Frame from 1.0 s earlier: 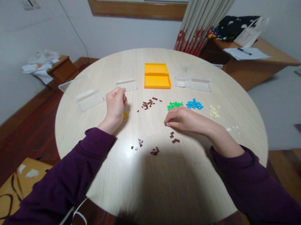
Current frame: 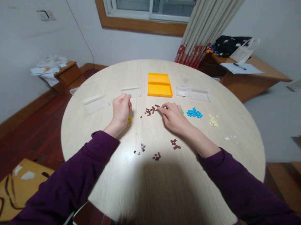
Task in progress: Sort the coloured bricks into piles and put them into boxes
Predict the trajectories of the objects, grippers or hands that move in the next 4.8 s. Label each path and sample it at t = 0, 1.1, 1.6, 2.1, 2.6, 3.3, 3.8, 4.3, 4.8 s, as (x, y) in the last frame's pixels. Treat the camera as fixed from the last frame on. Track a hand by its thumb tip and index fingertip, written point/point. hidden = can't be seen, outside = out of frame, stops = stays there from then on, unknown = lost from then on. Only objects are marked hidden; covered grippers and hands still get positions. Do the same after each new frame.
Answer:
tiny brown brick: hidden hidden hidden (155, 116) (155, 118) (155, 118) (149, 124) (141, 130) (143, 138)
right hand: (163, 112)/(155, 111) (163, 121)/(152, 120) (161, 117)/(152, 114) (161, 117)/(154, 117) (164, 118)/(156, 119) (160, 122)/(150, 121) (155, 121)/(146, 118) (143, 127)/(139, 128) (152, 118)/(148, 117)

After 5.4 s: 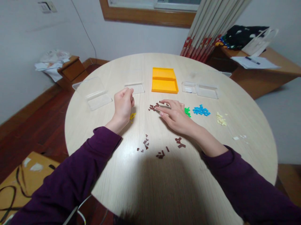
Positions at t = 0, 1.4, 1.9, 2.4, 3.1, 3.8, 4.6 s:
small brown brick: hidden hidden (150, 121) (159, 139) (161, 145) stops
right hand: (160, 113)/(154, 109) (159, 113)/(154, 113) (153, 123)/(149, 124) (159, 136)/(162, 142) (172, 136)/(175, 144) (162, 114)/(157, 108) (164, 111)/(158, 106)

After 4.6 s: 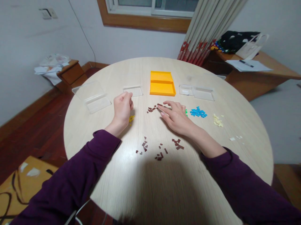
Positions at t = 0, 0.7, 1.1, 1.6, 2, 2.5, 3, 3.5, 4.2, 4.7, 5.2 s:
small brown brick: hidden hidden hidden (156, 116) (155, 115) (150, 123) (156, 134) (160, 143) hidden hidden hidden
right hand: (162, 113)/(156, 109) (154, 125)/(150, 130) (156, 116)/(151, 110) (159, 116)/(155, 118) (160, 115)/(154, 116) (154, 124)/(149, 126) (158, 133)/(160, 139) (166, 141)/(162, 151) (150, 143)/(145, 148) (141, 154)/(137, 160) (158, 117)/(149, 111)

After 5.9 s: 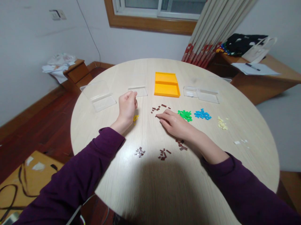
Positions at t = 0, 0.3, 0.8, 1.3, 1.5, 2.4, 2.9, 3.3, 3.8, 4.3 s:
short brown brick: (156, 116) (155, 125) (161, 141) (163, 144) stops
tiny brown brick: hidden hidden (151, 112) (151, 112) (150, 114) (150, 116) (148, 120) (147, 123) (143, 136) (142, 144)
right hand: (160, 120)/(154, 118) (159, 126)/(153, 127) (167, 136)/(159, 142) (162, 119)/(151, 112) (160, 121)/(149, 114) (160, 117)/(151, 110) (161, 123)/(148, 119) (159, 124)/(146, 119) (159, 136)/(142, 135) (157, 140)/(141, 142)

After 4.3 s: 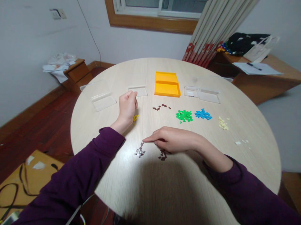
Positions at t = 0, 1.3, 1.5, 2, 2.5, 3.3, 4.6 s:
long brown brick: (164, 106) (164, 106) (163, 105) (174, 130) (178, 137) hidden hidden
small brown brick: (169, 108) (169, 108) (169, 108) (169, 108) (169, 108) (161, 137) (161, 144)
right hand: (158, 140)/(141, 142) (175, 112)/(165, 105) (171, 112)/(164, 105) (180, 124)/(174, 131) (176, 113)/(168, 111) (171, 134)/(159, 140) (171, 118)/(159, 117)

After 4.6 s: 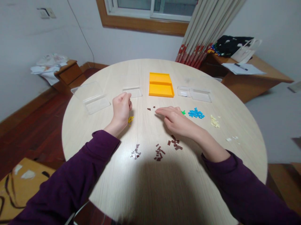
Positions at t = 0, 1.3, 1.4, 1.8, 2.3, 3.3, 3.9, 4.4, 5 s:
short brown brick: (149, 109) (149, 109) (149, 109) (148, 109) (154, 143) (154, 143) (152, 144) hidden hidden
left hand: (131, 93)/(125, 102) (130, 93)/(124, 103) (130, 93)/(124, 103) (131, 91)/(125, 103) (131, 89)/(125, 103) (131, 89)/(124, 102) (131, 87)/(124, 101) (130, 84)/(123, 101) (132, 86)/(124, 101)
right hand: (166, 118)/(154, 118) (156, 111)/(149, 111) (156, 111)/(149, 112) (152, 110)/(147, 114) (163, 143)/(155, 148) (159, 143)/(156, 151) (156, 142)/(154, 148) (146, 144)/(144, 150) (175, 142)/(171, 144)

